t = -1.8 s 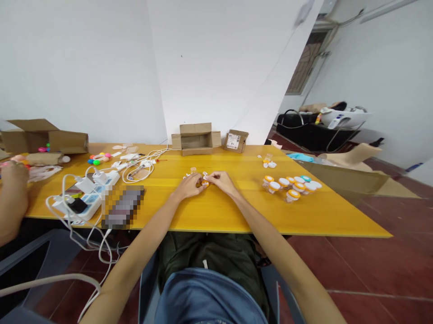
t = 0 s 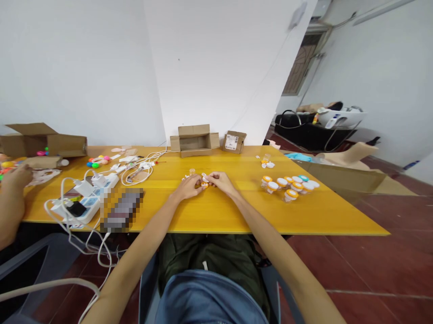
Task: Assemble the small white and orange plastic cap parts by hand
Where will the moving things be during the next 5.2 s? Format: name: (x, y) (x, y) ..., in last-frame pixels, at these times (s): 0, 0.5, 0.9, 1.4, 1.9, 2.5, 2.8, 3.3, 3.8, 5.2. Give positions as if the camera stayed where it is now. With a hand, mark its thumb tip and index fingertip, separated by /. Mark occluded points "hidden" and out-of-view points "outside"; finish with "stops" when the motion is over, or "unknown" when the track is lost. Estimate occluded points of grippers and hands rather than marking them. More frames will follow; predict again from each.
right hand: (201, 177)/(207, 182) (201, 178)/(206, 182) (204, 179)/(205, 182) (202, 179)/(207, 184) (202, 180)/(207, 185) (201, 182)/(204, 184) (201, 184)/(204, 185) stops

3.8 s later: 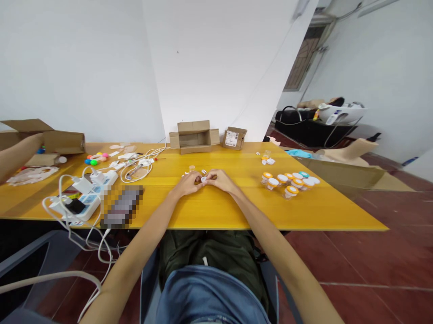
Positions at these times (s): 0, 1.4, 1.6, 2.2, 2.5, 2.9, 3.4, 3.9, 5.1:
left hand: (204, 184)/(202, 182) (204, 183)/(203, 183) (204, 183)/(202, 183) (203, 182)/(203, 182) (201, 182)/(204, 179) (190, 169)/(193, 167) (184, 170)/(184, 168) (189, 174)/(189, 175) (185, 165)/(184, 167)
right hand: (201, 183)/(205, 184) (203, 182)/(202, 182) (202, 182)/(202, 182) (203, 181)/(202, 183) (204, 179)/(203, 181) (204, 178)/(203, 180) (205, 178)/(205, 176) (205, 176)/(205, 174) (198, 176)/(198, 178)

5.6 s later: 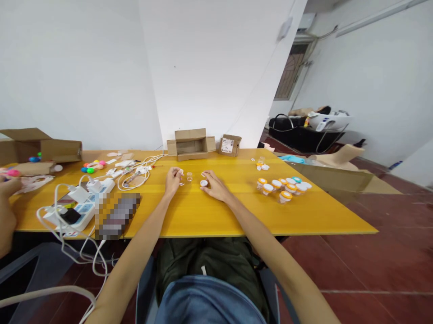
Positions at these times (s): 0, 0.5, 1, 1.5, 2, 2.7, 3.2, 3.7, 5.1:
white plastic valve piece: (181, 172) (185, 172) (196, 179) stops
left hand: (182, 171)/(180, 172) (189, 174)/(184, 173) (200, 181)/(194, 179) (200, 181)/(195, 179) (200, 178)/(197, 178) (202, 182)/(197, 183) stops
right hand: (200, 188)/(197, 176) (202, 181)/(199, 173) (199, 179)/(198, 179) (199, 181)/(195, 182) (200, 178)/(201, 180) (199, 180)/(199, 179) stops

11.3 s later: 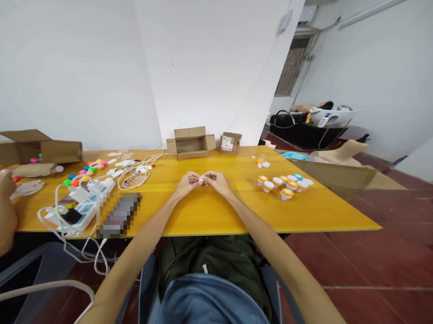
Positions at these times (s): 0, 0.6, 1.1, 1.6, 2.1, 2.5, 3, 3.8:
tiny white plastic pin: hidden hidden (182, 181) (189, 177) (196, 179) (197, 180) (197, 180) hidden
left hand: (205, 185)/(199, 181) (187, 175)/(187, 175) (180, 185)/(185, 182) (191, 177)/(188, 176) (199, 181)/(197, 180) stops
right hand: (199, 177)/(200, 181) (200, 175)/(203, 177) (203, 172)/(204, 172) (201, 173)/(201, 175) (198, 177)/(200, 182) (198, 177)/(202, 186) (197, 179)/(198, 186) (199, 179)/(198, 182)

